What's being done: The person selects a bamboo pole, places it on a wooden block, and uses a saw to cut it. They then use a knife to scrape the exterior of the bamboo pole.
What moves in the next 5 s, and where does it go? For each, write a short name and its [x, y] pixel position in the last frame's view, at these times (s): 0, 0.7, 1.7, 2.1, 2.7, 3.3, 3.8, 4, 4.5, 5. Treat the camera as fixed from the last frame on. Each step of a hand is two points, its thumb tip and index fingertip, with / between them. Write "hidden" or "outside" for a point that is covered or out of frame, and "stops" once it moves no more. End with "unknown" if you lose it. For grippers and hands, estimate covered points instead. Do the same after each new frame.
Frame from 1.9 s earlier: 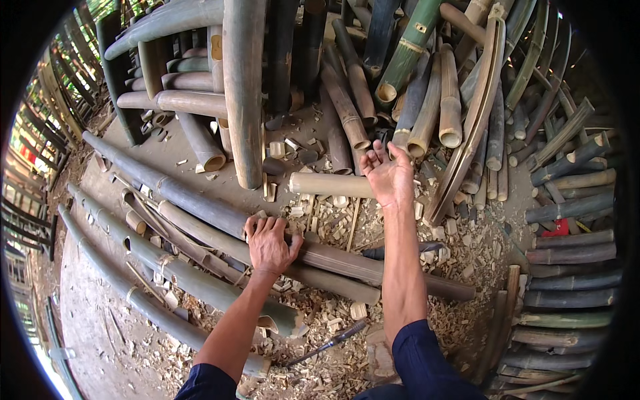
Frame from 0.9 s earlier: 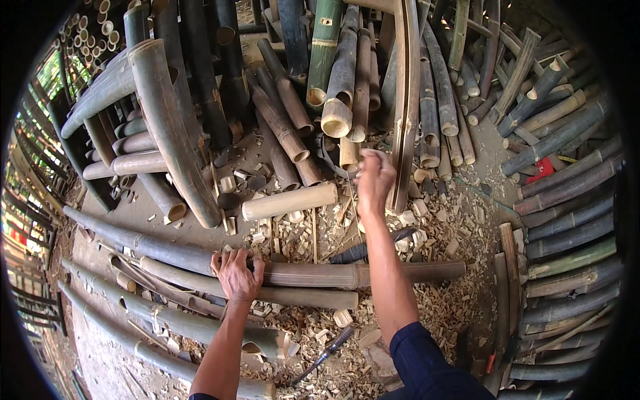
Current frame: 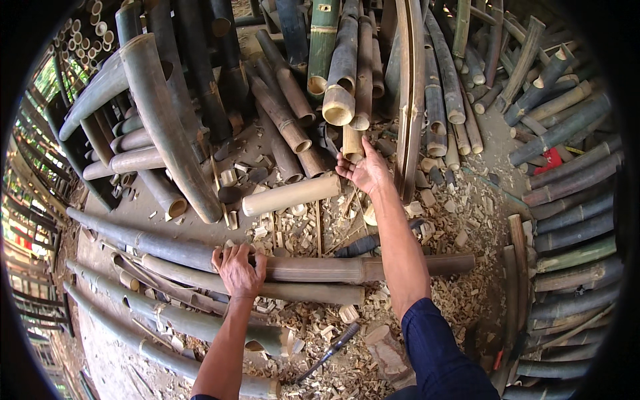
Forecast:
long brown bamboo pole: hidden hidden hidden hidden [355, 124] [351, 147] stops
thick gray notched bamboo pole: [343, 65] [343, 65] [343, 65] [339, 53] [343, 51] [342, 62] stops
slim tan bamboo pole: [353, 140] [352, 136] [352, 136] [352, 136] [352, 136] [352, 136] [303, 126] [310, 128] [372, 87] [354, 67]
medium brown bamboo section: [364, 75] [364, 75] [364, 75] [363, 73] [378, 87] stops
right hand: [363, 136]/[345, 146] [381, 101]/[381, 115] [373, 131]/[379, 126] [359, 116]/[364, 118] [355, 122]/[356, 127] [355, 143]/[351, 150] [277, 168]/[279, 167] [294, 157]/[297, 153] [371, 133]/[363, 135] [370, 117]/[381, 133]

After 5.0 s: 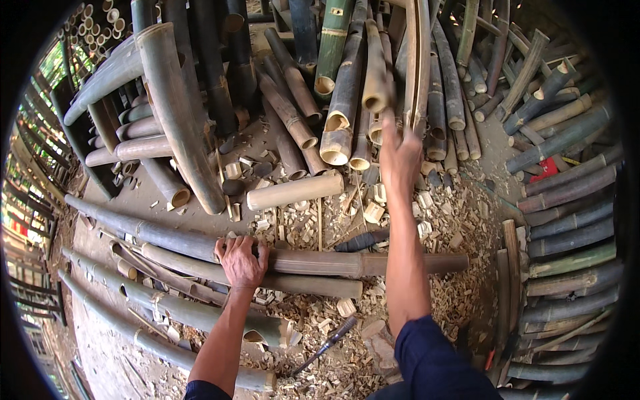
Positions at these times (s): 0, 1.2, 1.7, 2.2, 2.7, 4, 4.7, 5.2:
long brown bamboo pole: [362, 140] [400, 98] [403, 106] [394, 79] [394, 79] [404, 98] [428, 101] [435, 346]
slim tan bamboo pole: [375, 68] [356, 78] stops
medium brown bamboo section: [380, 125] [397, 41] [378, 42] [378, 45] [358, 69] [377, 73] stops
left hand: [262, 242]/[253, 244] [268, 240]/[262, 241] [269, 240]/[261, 241] [268, 243]/[262, 243] [273, 243]/[265, 242] [275, 240]/[267, 239] [266, 239]/[259, 239] [332, 277]/[347, 267]
right hand: [385, 117]/[393, 134] [427, 123]/[397, 121] [426, 143]/[401, 143] [326, 50]/[350, 32] [313, 112]/[315, 108] [409, 132]/[403, 135] [451, 139]/[425, 149] outside/[342, 382]

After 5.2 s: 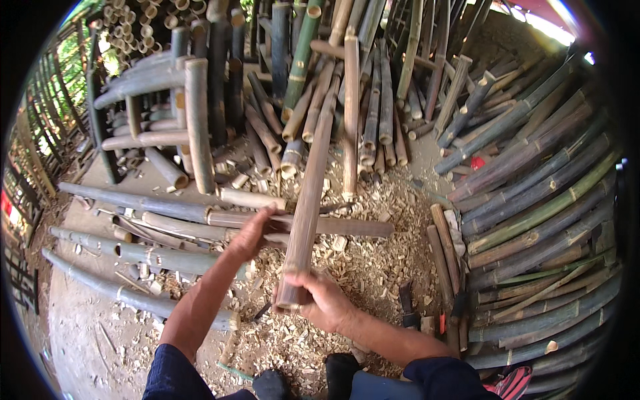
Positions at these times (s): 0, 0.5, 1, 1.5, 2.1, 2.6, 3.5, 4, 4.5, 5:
long brown bamboo pole: [313, 180] [302, 215] [264, 297] [258, 301] [268, 266] [242, 286] [178, 319] [140, 192] [129, 207] [134, 211]
green bamboo pole with holes: [150, 256] [150, 256] [150, 256] [150, 256] [150, 256] [150, 256] [150, 256] [150, 256] [150, 256] [129, 267]
left hand: [274, 206]/[287, 216] [279, 319]/[275, 318] outside outside [246, 336]/[233, 330] outside [153, 322]/[157, 293] [99, 275]/[92, 266] [114, 254]/[114, 239] [139, 275]/[146, 263]
right hand: [289, 275]/[282, 271] [363, 354]/[361, 348] [366, 360]/[368, 357] [363, 354]/[363, 349] [365, 367]/[366, 362] [380, 388]/[380, 384] [299, 310]/[284, 282] [223, 214]/[211, 179] [186, 231]/[184, 202] [189, 243]/[194, 215]

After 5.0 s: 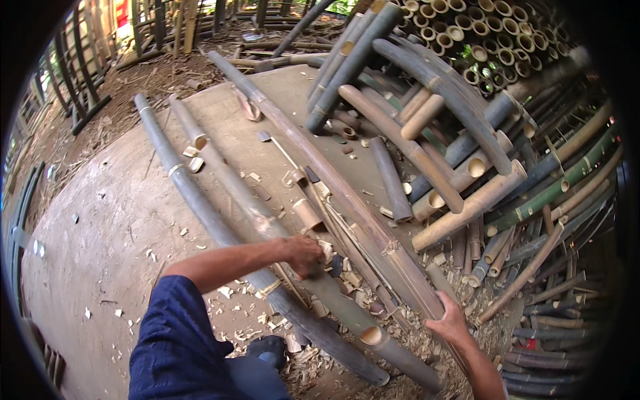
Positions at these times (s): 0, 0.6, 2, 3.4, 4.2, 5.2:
long brown bamboo pole: [365, 220] [316, 215] [315, 213] [330, 224] [348, 255] [376, 287]
green bamboo pole with holes: [295, 255] [288, 225] [286, 215] [300, 228] [320, 259] [340, 283]
left hand: [301, 272]/[315, 263] [299, 225]/[256, 202] [315, 203]/[307, 193] [319, 203]/[311, 192] [323, 208]/[318, 188] [381, 304]/[381, 277]
right hand: [426, 323]/[435, 294] [394, 316]/[409, 296] [395, 311]/[403, 289] [397, 354]/[427, 314] [387, 347]/[416, 309] [379, 344]/[410, 307]

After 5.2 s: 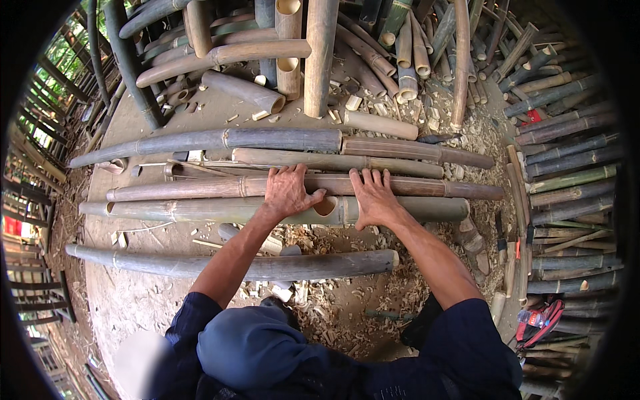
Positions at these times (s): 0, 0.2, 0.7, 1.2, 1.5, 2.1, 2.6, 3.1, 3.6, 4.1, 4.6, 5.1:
long brown bamboo pole: [305, 185] [324, 184] [358, 142] [357, 119] [346, 128] [399, 186] [459, 242] [470, 278] [451, 249] [457, 233] [445, 232] [453, 230]
green bamboo pole with holes: [275, 210] [218, 208] stops
wooden block: [473, 245] [473, 245] [473, 245] [473, 245] [473, 245] [473, 245] [473, 245] [472, 236] [436, 249] [425, 251] [418, 251] [418, 251]
left hand: [322, 195]/[302, 172] [329, 195]/[307, 175] [316, 154]/[294, 143] [262, 135]/[264, 123] [246, 149]/[236, 142] [367, 233]/[332, 222] [419, 348]/[368, 347] [471, 311]/[418, 326] [459, 256]/[425, 259] [459, 243]/[432, 243] [440, 249]/[418, 247] [443, 248]/[421, 248]
right hand: [361, 229]/[356, 172] [359, 226]/[362, 172] [450, 209]/[453, 210] [505, 295]/[512, 285] [482, 309]/[500, 302] [480, 305]/[496, 299] [481, 294]/[495, 289] [457, 259]/[473, 236] [417, 268]/[434, 245] [406, 287]/[426, 254] [491, 274]/[494, 268] [505, 264]/[505, 259]

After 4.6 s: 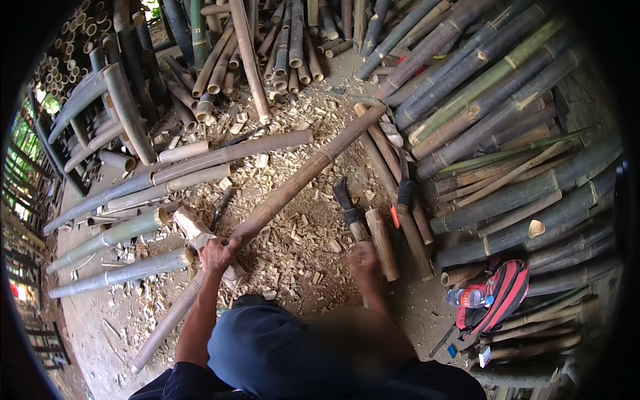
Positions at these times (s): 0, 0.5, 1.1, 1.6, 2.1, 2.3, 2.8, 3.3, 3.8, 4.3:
long brown bamboo pole: [255, 220] [265, 216] [262, 218] [257, 225] [253, 228] [246, 235] [249, 234] [244, 239] stops
hand saw with orange handle: [393, 212] [393, 212] [398, 207] [393, 208] [373, 229] [383, 247] [265, 287] [239, 249] [255, 263] [263, 294]
right hand: [353, 256]/[358, 247] [399, 239]/[401, 233] [398, 229]/[406, 209] [398, 222]/[404, 224] [408, 249]/[401, 247] [401, 277]/[402, 273] [325, 314]/[330, 280] [286, 281]/[285, 262] [295, 284]/[293, 270] [292, 299]/[290, 278]

